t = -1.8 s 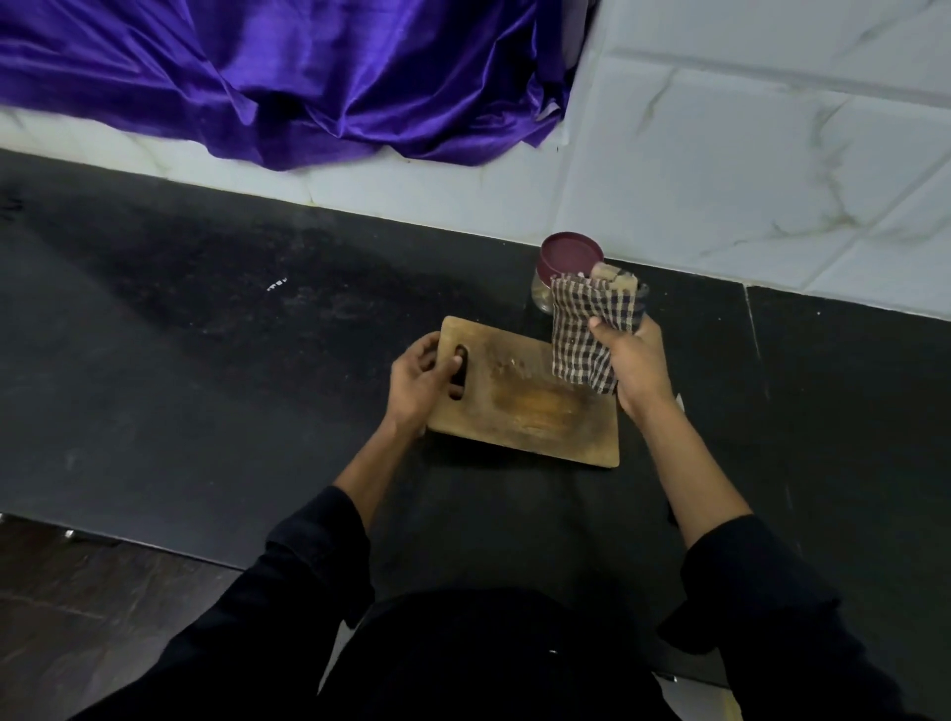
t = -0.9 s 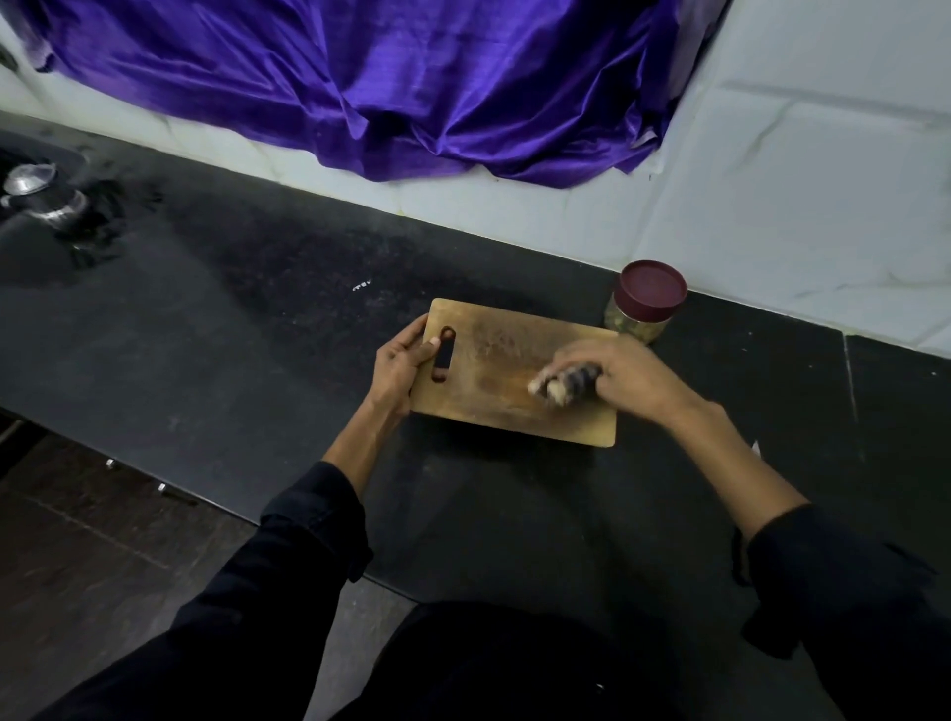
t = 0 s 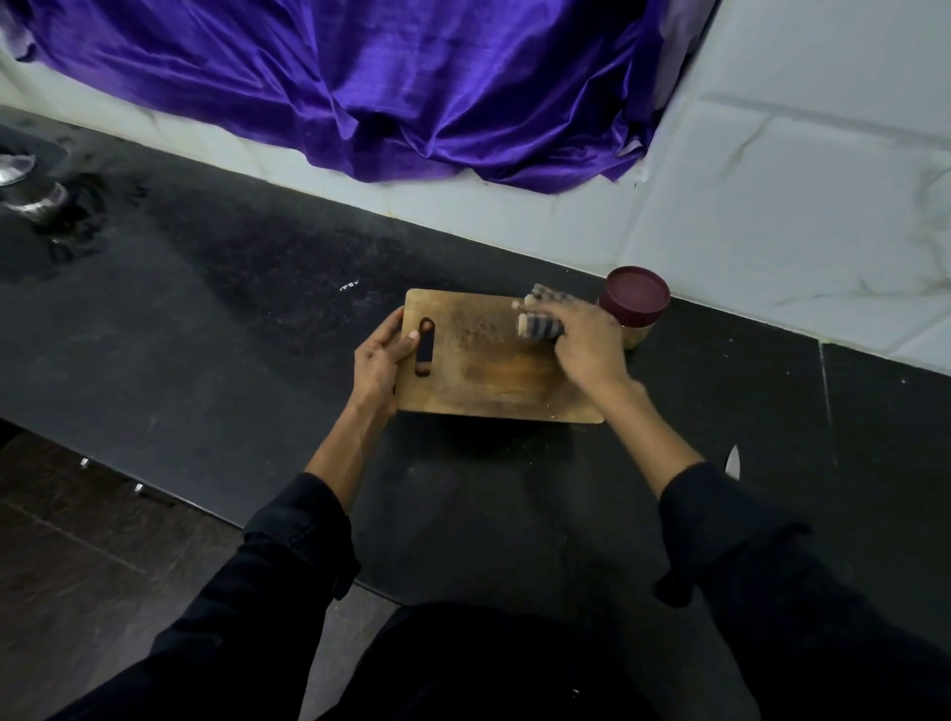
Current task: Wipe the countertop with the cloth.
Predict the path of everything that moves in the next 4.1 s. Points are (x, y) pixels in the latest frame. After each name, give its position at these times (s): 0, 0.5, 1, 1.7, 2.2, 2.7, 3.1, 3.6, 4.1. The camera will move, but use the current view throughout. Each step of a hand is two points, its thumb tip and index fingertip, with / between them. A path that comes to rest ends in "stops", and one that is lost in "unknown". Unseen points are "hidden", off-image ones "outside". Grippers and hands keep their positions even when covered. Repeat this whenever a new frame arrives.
wooden cutting board: (499, 355) (481, 351) (467, 339) stops
checkered cloth: (541, 315) (548, 384) (556, 397) (572, 354) (570, 456) (538, 470) (509, 415) (585, 341) (587, 409)
left hand: (415, 336)/(413, 312) (400, 346)/(394, 327) (397, 347)/(390, 336) (413, 371)/(403, 357) (434, 395)/(432, 364) (434, 395)/(432, 367) (452, 398)/(456, 359) (496, 383)/(510, 354) (510, 392)/(522, 354)
right hand: (573, 336)/(532, 304) (595, 377)/(550, 358) (600, 399)/(557, 382) (600, 362)/(571, 345) (601, 437)/(562, 443) (564, 457)/(535, 472) (539, 405)/(501, 409) (629, 350)/(594, 331) (632, 394)/(595, 382)

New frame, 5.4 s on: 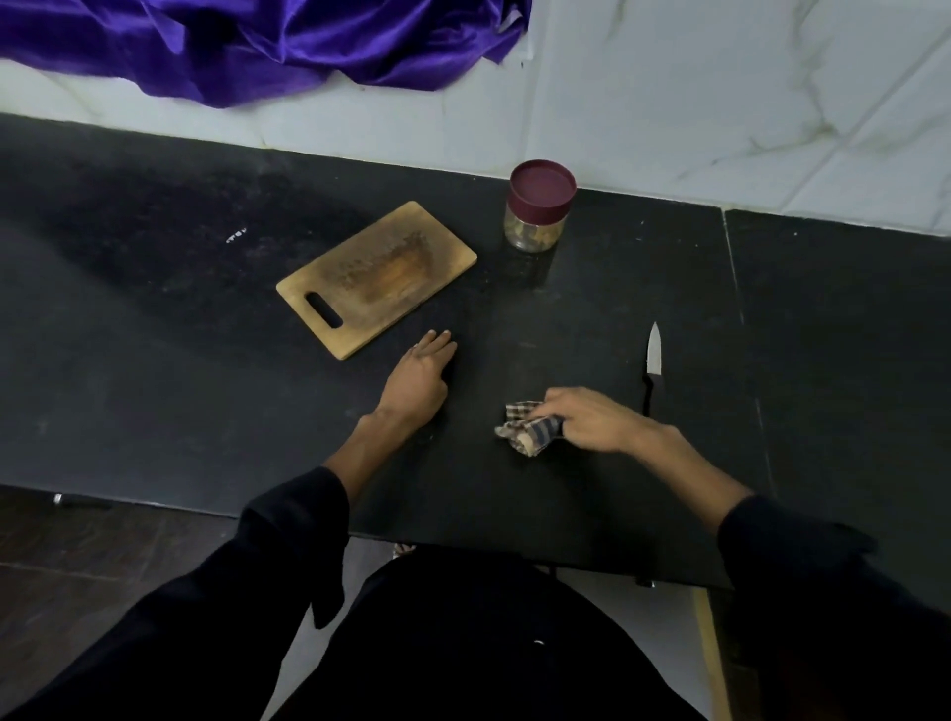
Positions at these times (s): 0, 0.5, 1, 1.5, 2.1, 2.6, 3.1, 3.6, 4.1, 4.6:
checkered cloth: (529, 428) (411, 404) (521, 389) (560, 459) (489, 423) (645, 530) (709, 552) (659, 397) (689, 300) (666, 231)
left hand: (426, 374)/(452, 335) (354, 433)/(371, 385) (399, 421)/(423, 373) (430, 415)/(454, 368) (439, 409)/(459, 361) (538, 439)/(575, 404) (564, 432)/(600, 395) (539, 388)/(569, 342) (580, 317)/(599, 263) (611, 278)/(618, 227)
right hand: (567, 419)/(523, 417) (447, 406)/(410, 413) (554, 358)/(515, 364) (602, 453)/(561, 462) (526, 431)/(494, 433) (676, 535)/(639, 529) (738, 515)/(706, 518) (690, 400)/(661, 384) (715, 284)/(701, 275) (686, 224)/(676, 219)

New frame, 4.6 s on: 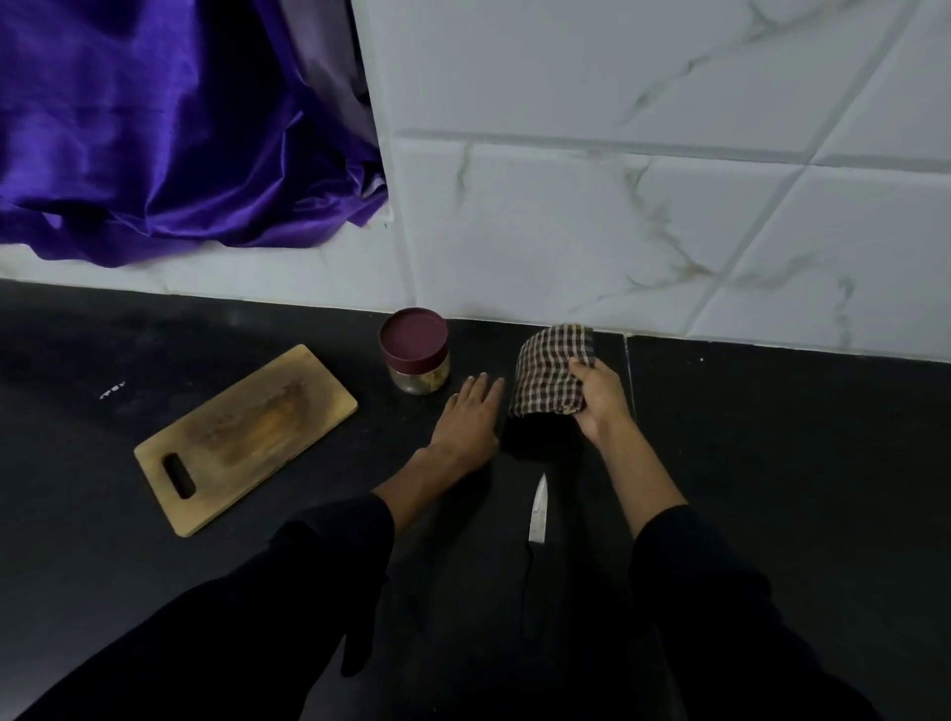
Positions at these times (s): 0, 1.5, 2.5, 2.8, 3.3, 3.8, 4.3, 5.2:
wooden cutting board: (247, 437) (247, 437) (235, 436) (277, 457) (368, 484) stops
small black-handled knife: (535, 547) (535, 547) (535, 547) (535, 547) (535, 547) (535, 547) (535, 547) (505, 483)
left hand: (490, 427)/(496, 372) (232, 517)/(236, 487) (161, 509)/(132, 468) (182, 507)/(164, 460) (281, 503)/(277, 448) (290, 512)/(288, 462) (331, 513)/(334, 449) (400, 499)/(409, 440)
right hand: (566, 367)/(561, 359) (341, 447)/(355, 417) (335, 406)/(341, 401) (384, 463)/(390, 446) (462, 525)/(458, 523) (463, 525)/(463, 518) (491, 542)/(501, 517) (496, 496)/(525, 488)

